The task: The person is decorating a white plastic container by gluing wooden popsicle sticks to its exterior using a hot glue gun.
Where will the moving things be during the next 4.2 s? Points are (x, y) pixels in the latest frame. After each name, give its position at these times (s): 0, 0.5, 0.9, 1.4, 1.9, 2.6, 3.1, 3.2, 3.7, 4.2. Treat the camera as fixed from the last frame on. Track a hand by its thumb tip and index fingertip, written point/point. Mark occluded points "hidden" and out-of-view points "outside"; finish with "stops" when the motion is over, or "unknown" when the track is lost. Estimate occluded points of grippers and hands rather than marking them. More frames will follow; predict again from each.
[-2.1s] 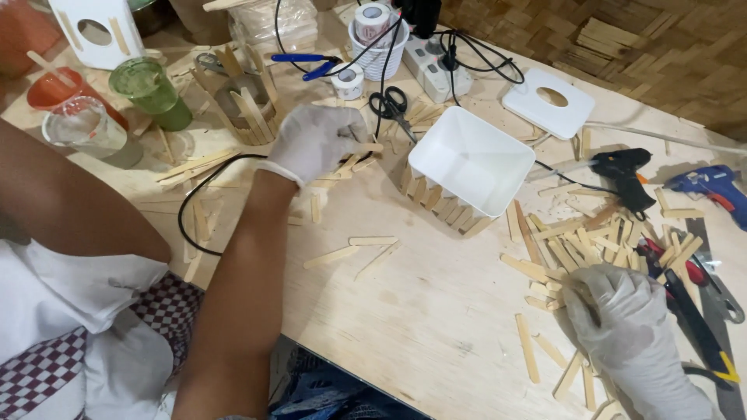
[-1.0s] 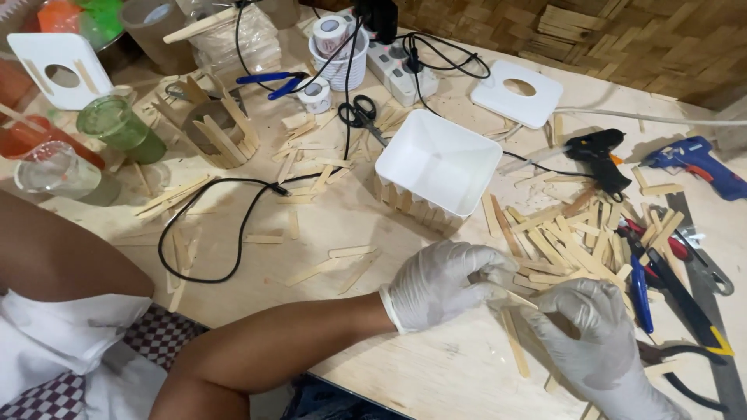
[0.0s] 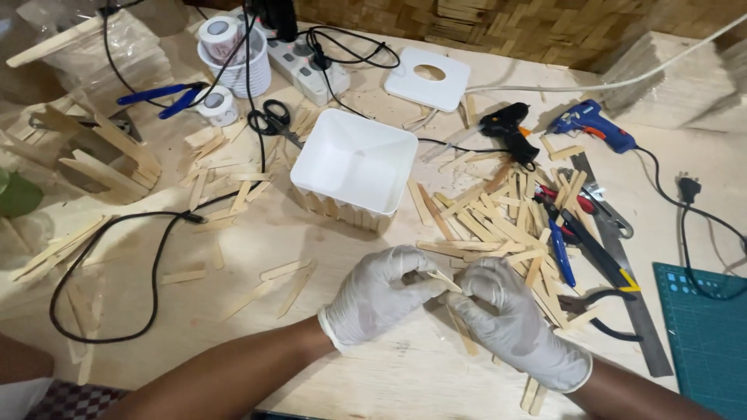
black hot glue gun: (510, 129) (510, 129) (510, 129) (501, 121) (523, 111) (487, 203) (487, 256) (478, 255) (475, 251) (471, 255)
short notched popsicle stick piece: (446, 281) (444, 281) (411, 243) (418, 276) (415, 250) (418, 248) (402, 240) (402, 238) (404, 233) (411, 235)
left hand: (446, 286)/(449, 282) (444, 286)/(450, 280) (409, 252)/(415, 256) (409, 274)/(413, 285) (420, 264)/(419, 261) (428, 265)/(425, 259) (408, 257)/(411, 243) (406, 253)/(405, 248) (422, 248)/(416, 237) (416, 251)/(412, 240)
right hand: (446, 299)/(451, 301) (446, 301)/(445, 288) (501, 175)/(507, 158) (501, 141)/(518, 133) (528, 139)/(543, 117) (471, 229)/(492, 193) (485, 269)/(467, 244) (480, 270)/(462, 247) (484, 268)/(464, 246) (470, 273)/(459, 248)

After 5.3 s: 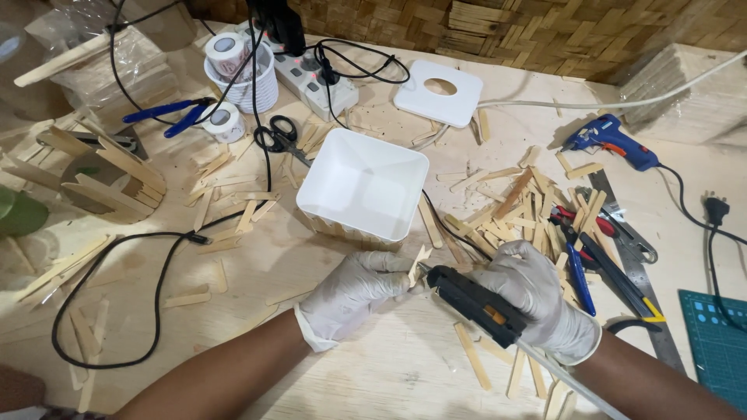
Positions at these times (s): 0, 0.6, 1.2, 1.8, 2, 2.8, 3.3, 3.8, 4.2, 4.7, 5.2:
black hot glue gun: (475, 303) (474, 309) (488, 290) (488, 287) (489, 287) (486, 281) (485, 284) (535, 209) (520, 168) (514, 164) (514, 164)
short notched popsicle stick piece: (418, 265) (419, 267) (420, 268) (420, 270) (420, 270) (418, 268) (418, 263) (419, 274) (419, 282) (425, 276) (427, 279)
left hand: (425, 283)/(423, 272) (422, 294)/(421, 277) (418, 284)/(428, 277) (418, 287)/(426, 280) (418, 288)/(426, 280) (420, 292)/(424, 280) (420, 288)/(424, 271) (421, 296)/(423, 282) (424, 302)/(426, 294) (421, 295)/(420, 282) (416, 298)/(413, 284)
right hand: (473, 308)/(470, 283) (481, 307)/(474, 284) (489, 305)/(479, 272) (487, 301)/(475, 278) (487, 300)/(476, 276) (490, 298)/(479, 275) (483, 296)/(486, 277) (527, 233)/(521, 232) (512, 187)/(549, 181) (480, 217)/(479, 202) (439, 307)/(434, 279)

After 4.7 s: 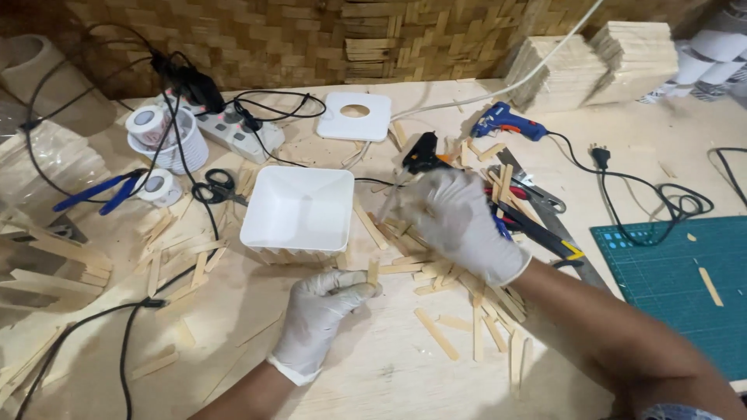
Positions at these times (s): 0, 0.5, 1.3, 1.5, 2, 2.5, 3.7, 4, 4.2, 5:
white plastic container with popsicle sticks: (298, 215) (298, 215) (298, 215) (298, 215) (298, 215) (298, 215) (346, 227) (361, 253) stops
short notched popsicle stick piece: (373, 273) (378, 275) (385, 273) (389, 274) (391, 274) (392, 273) (406, 261) (386, 283) (377, 282) (380, 278)
left hand: (373, 290)/(371, 280) (372, 295)/(367, 284) (372, 295)/(370, 292) (373, 295)/(374, 288) (382, 284)/(387, 289) (384, 288)/(389, 284) (362, 283)/(341, 263) (372, 309)/(351, 298) (370, 308)/(355, 303) (370, 310)/(359, 301)
right hand: (408, 209)/(405, 198) (390, 295)/(380, 272) (387, 295)/(382, 276) (390, 289)/(386, 278) (391, 292)/(385, 278) (394, 290)/(387, 276) (402, 271)/(405, 250) (405, 290)/(404, 271) (405, 281)/(396, 274) (395, 281)/(391, 270)

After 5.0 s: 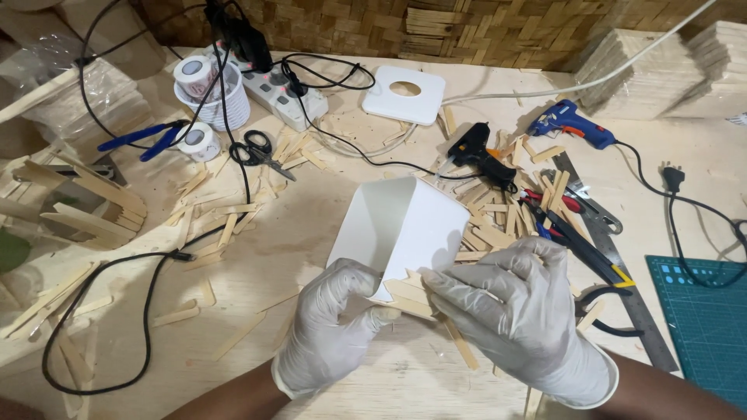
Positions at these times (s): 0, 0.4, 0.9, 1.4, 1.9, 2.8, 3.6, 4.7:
short notched popsicle stick piece: (419, 280) (414, 279) (414, 279) (413, 277) (409, 271) (364, 222) stops
left hand: (397, 307)/(388, 296) (397, 308)/(380, 299) (396, 307)/(384, 298) (394, 306)/(383, 299) (391, 298)/(378, 287) (392, 297)/(378, 291) (383, 286)/(368, 280) (377, 287)/(356, 277)
right hand: (429, 282)/(429, 272) (428, 279)/(428, 274) (436, 275)/(423, 281) (446, 275)/(426, 287) (430, 332)/(423, 274) (498, 313)/(488, 278) (454, 339)/(437, 228) (466, 305)/(476, 216)

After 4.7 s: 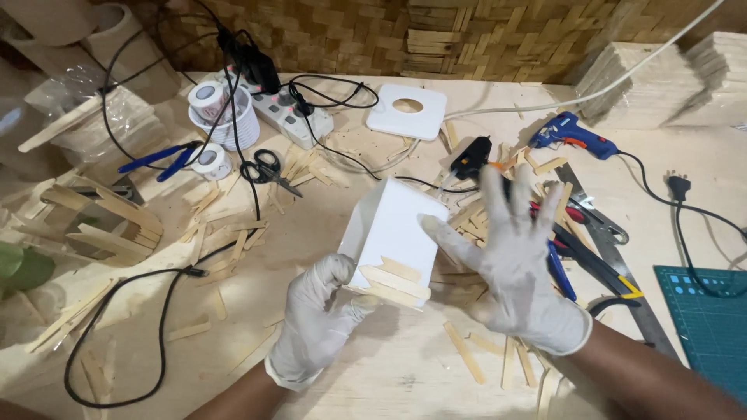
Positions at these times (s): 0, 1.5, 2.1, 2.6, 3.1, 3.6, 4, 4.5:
white plastic container with popsicle sticks: (393, 241) (347, 202) (335, 207) (347, 215) (346, 215) (352, 217) (357, 225) (345, 228)
left hand: (376, 297)/(356, 288) (326, 260)/(300, 243) (330, 265)/(310, 252) (335, 273)/(311, 257) (336, 272)/(312, 256) (337, 275)/(313, 253) (329, 276)/(308, 254) (324, 264)/(305, 248)
right hand: (461, 315)/(467, 228) (513, 200)/(513, 175) (467, 284)/(477, 266) (499, 244)/(497, 229) (490, 280)/(490, 276) (489, 228)/(494, 237) (498, 212)/(498, 218) (518, 218)/(517, 230)

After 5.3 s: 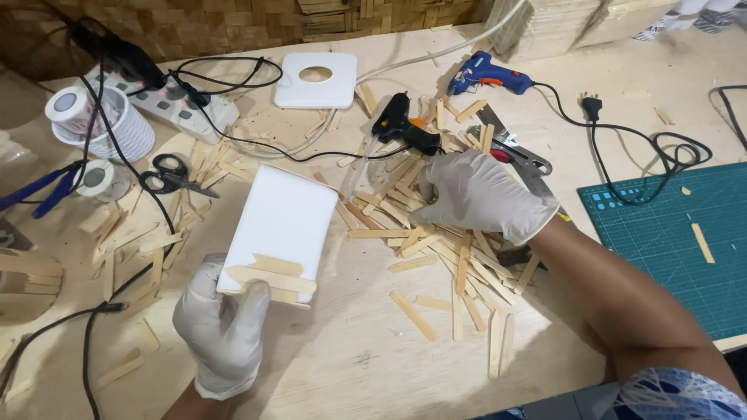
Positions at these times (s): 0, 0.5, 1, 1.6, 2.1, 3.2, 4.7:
right hand: (416, 219)/(434, 204) (421, 186)/(434, 197) (402, 214)/(411, 199) (418, 172)/(406, 162) (400, 220)/(405, 214) (418, 171)/(418, 172) (440, 212)/(455, 211)

